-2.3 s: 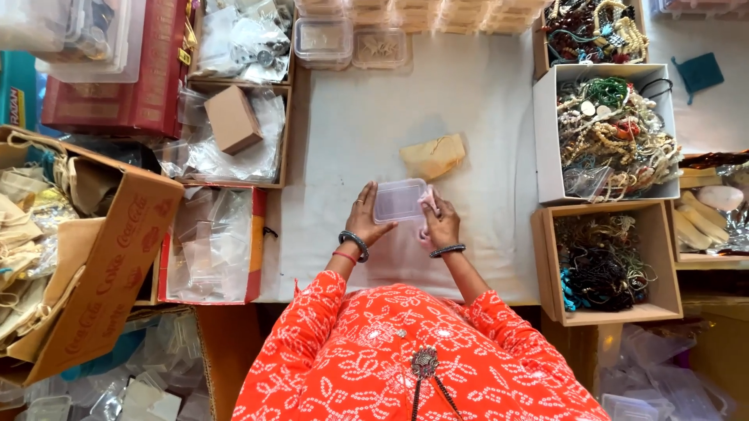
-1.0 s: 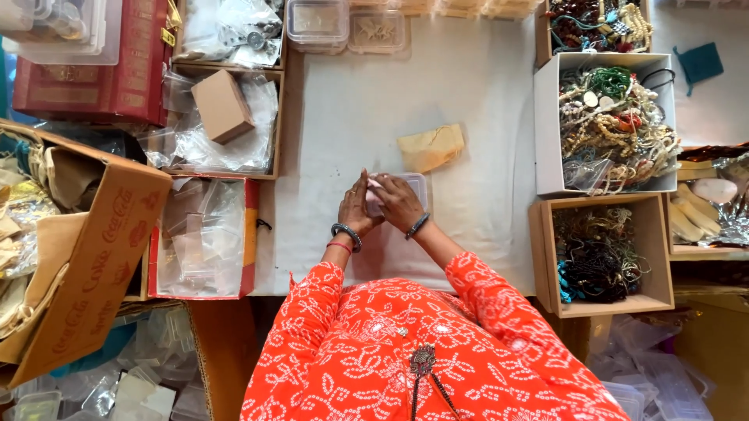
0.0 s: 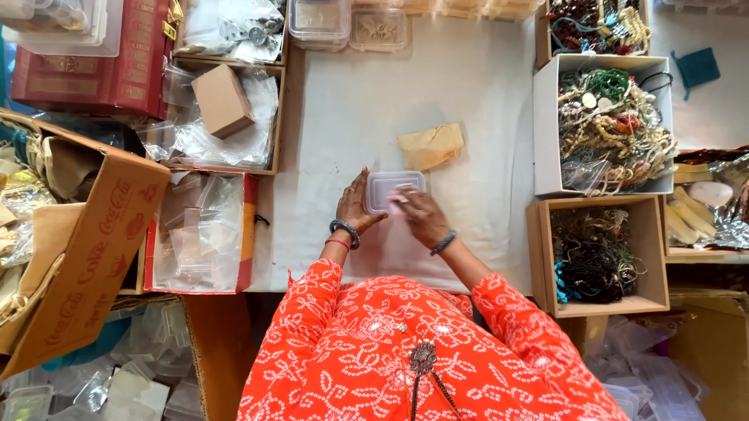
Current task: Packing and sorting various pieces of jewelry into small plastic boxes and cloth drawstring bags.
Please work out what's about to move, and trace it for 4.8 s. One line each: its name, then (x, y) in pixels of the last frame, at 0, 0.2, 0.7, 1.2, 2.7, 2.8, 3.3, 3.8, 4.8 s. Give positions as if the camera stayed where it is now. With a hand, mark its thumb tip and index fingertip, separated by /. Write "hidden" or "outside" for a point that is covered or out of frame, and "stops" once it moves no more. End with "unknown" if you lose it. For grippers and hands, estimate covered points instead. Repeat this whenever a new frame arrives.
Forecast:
small clear plastic hinged box: (396, 192) (393, 191) (387, 191) (384, 180) (387, 177) (387, 174) (389, 167) (385, 171) (383, 191)
pink wiping cloth: (399, 202) (422, 199) (425, 186) (427, 210) (417, 185) (411, 185) (432, 194) (452, 204) (425, 175)
left hand: (384, 217)/(363, 165) (387, 217)/(364, 168) (369, 188)/(362, 176) (373, 184)/(359, 161) (375, 185)/(369, 184) (373, 181)/(376, 183) (365, 176)/(382, 176) (364, 169)/(365, 166) (352, 182)/(363, 172)
right hand: (405, 212)/(393, 197) (425, 196)/(421, 182) (425, 174)/(423, 158) (436, 205)/(431, 197) (415, 175)/(417, 157) (414, 174)/(415, 154) (407, 200)/(409, 177) (457, 213)/(452, 198) (424, 186)/(429, 167)

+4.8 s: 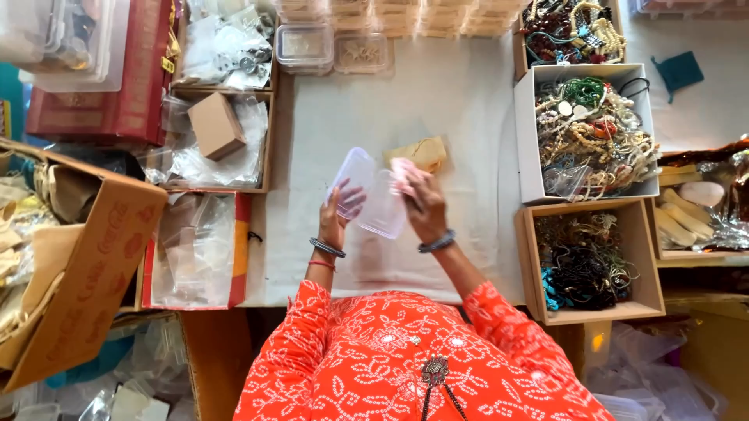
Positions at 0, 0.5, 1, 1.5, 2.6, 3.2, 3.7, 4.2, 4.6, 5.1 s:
small clear plastic hinged box: (367, 195) (362, 179) (351, 165) (355, 171) (344, 162) (351, 163) (347, 150) (356, 153) (349, 152) (366, 152)
pink wiping cloth: (404, 177) (353, 151) (353, 139) (334, 150) (334, 179) (326, 191) (335, 170) (342, 192) (340, 212) (369, 206)
left hand: (336, 187)/(349, 178) (335, 178)/(360, 172) (328, 166)/(351, 154) (328, 166)/(356, 160) (316, 157)/(338, 154) (329, 161)/(341, 147) (332, 157)/(348, 151) (344, 162)/(355, 153) (334, 161)/(345, 150) (354, 162)/(361, 153)
right hand: (403, 188)/(406, 169) (362, 170)/(366, 143) (368, 167)/(366, 138) (356, 171)/(355, 142) (357, 204)/(350, 180) (343, 208)/(344, 191) (356, 183)/(352, 170) (363, 192)/(365, 186) (348, 199)/(344, 193) (369, 196)/(361, 188)

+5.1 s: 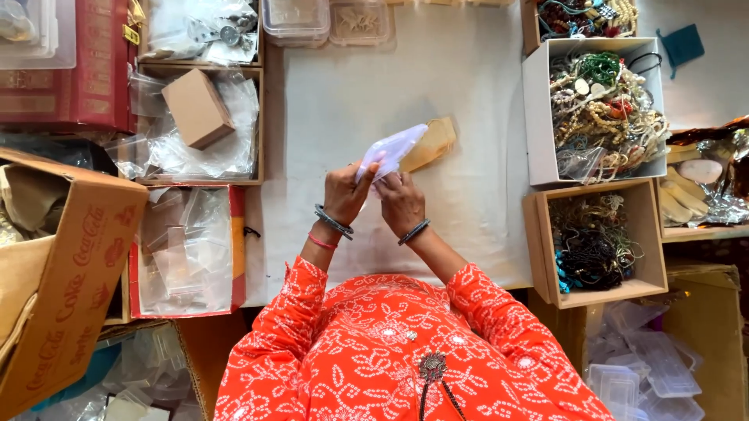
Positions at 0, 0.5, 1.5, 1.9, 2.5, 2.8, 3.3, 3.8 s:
small clear plastic hinged box: (391, 153) (330, 158) (353, 147) (348, 137) (348, 137) (348, 137) (348, 137) (352, 151)
pink wiping cloth: (397, 214) (418, 205) (489, 209) stops
beige cloth drawstring pouch: (432, 143) (432, 143) (427, 132) (414, 164) (395, 202) (391, 208) (385, 210) (359, 150)
left hand: (376, 164)/(380, 152) (305, 148)/(318, 151) (334, 134)/(305, 125) (418, 189)/(405, 142) (403, 194)/(416, 185) (404, 195)/(408, 198) (405, 210)/(400, 198) (358, 196)/(344, 174)
right hand: (382, 195)/(374, 185) (427, 215)/(420, 200) (445, 148)/(455, 141) (438, 189)/(442, 175) (431, 206)/(430, 197) (426, 211)/(424, 206) (419, 215)/(414, 206) (390, 154)/(397, 145)

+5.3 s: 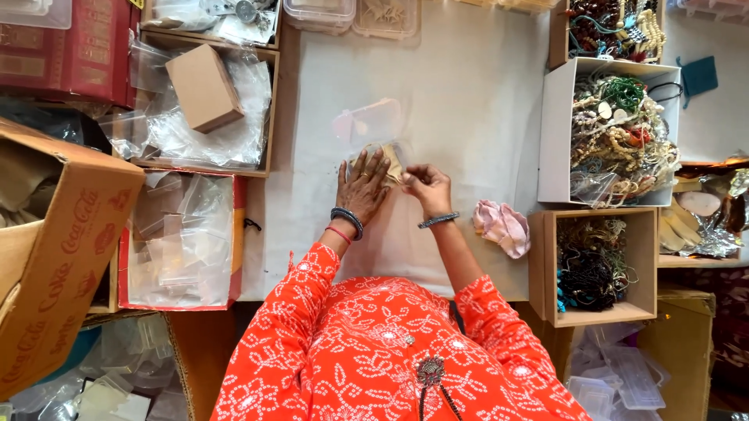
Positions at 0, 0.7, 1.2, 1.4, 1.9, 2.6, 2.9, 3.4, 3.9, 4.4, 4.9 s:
right hand: (408, 173)/(409, 169) (409, 191)/(401, 171) (391, 179)/(394, 173) (394, 189)/(394, 179) (390, 160)/(386, 147) (393, 168)/(379, 151) (390, 175)/(378, 159) (413, 162)/(408, 151) (391, 180)/(392, 171) (394, 184)/(391, 161) (381, 124)/(388, 95)

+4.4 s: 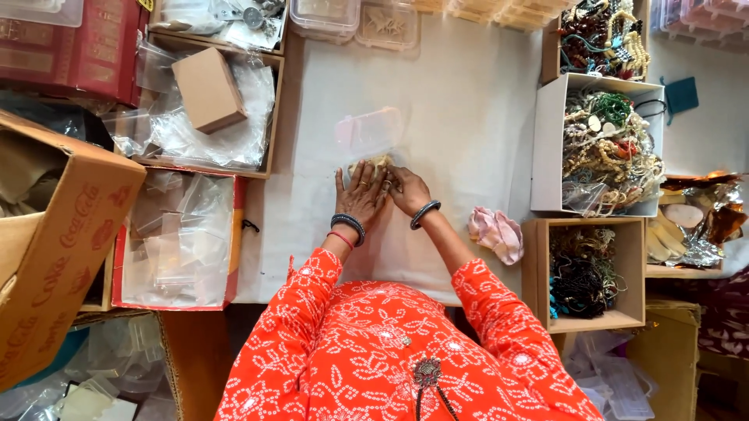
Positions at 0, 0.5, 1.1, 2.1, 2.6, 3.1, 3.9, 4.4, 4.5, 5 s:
small clear plastic hinged box: (372, 149) (369, 153) (377, 174) (379, 173) (380, 173) (379, 171) (423, 132) (453, 44) (451, 39) (445, 40)
beige cloth drawstring pouch: (377, 167) (380, 171) (377, 175) (379, 174) (379, 174) (379, 172) (423, 132) (452, 46) (451, 40) (445, 41)
left hand: (384, 193)/(383, 167) (384, 194)/(383, 167) (361, 223)/(356, 201) (368, 202)/(364, 184) (368, 200)/(363, 184) (365, 201)/(365, 185) (365, 185)/(349, 160) (372, 181)/(356, 159) stops
right hand: (391, 187)/(388, 165) (380, 128)/(388, 100) (398, 186)/(402, 163) (412, 187)/(410, 170) (409, 180)/(411, 170) (405, 178)/(408, 170) (446, 155)/(452, 145) (475, 68)/(480, 61) (476, 61)/(479, 53) (470, 56)/(471, 52)

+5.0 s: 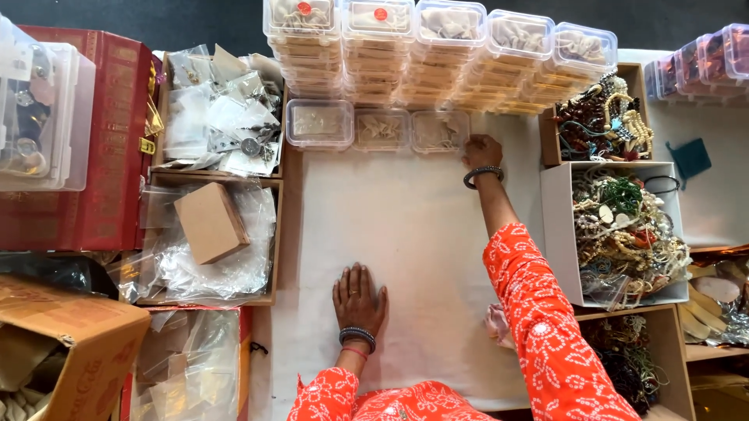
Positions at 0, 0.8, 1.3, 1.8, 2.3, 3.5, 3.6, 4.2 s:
pink wiping cloth: (497, 325) (499, 325) (500, 326) (520, 310) (525, 319) (521, 320) (526, 322) (545, 333)
left hand: (382, 288)/(362, 267) (384, 290)/(364, 268) (386, 291)/(368, 268) (375, 308)/(380, 303) (373, 309)/(380, 305) (373, 316)/(380, 313) stops
right hand: (467, 142)/(468, 138) (435, 166)/(455, 137) (486, 338)/(502, 312) (514, 325)/(521, 300) (506, 360)/(518, 339) (517, 348)/(527, 333) (517, 350)/(521, 345) (614, 353)/(618, 349)

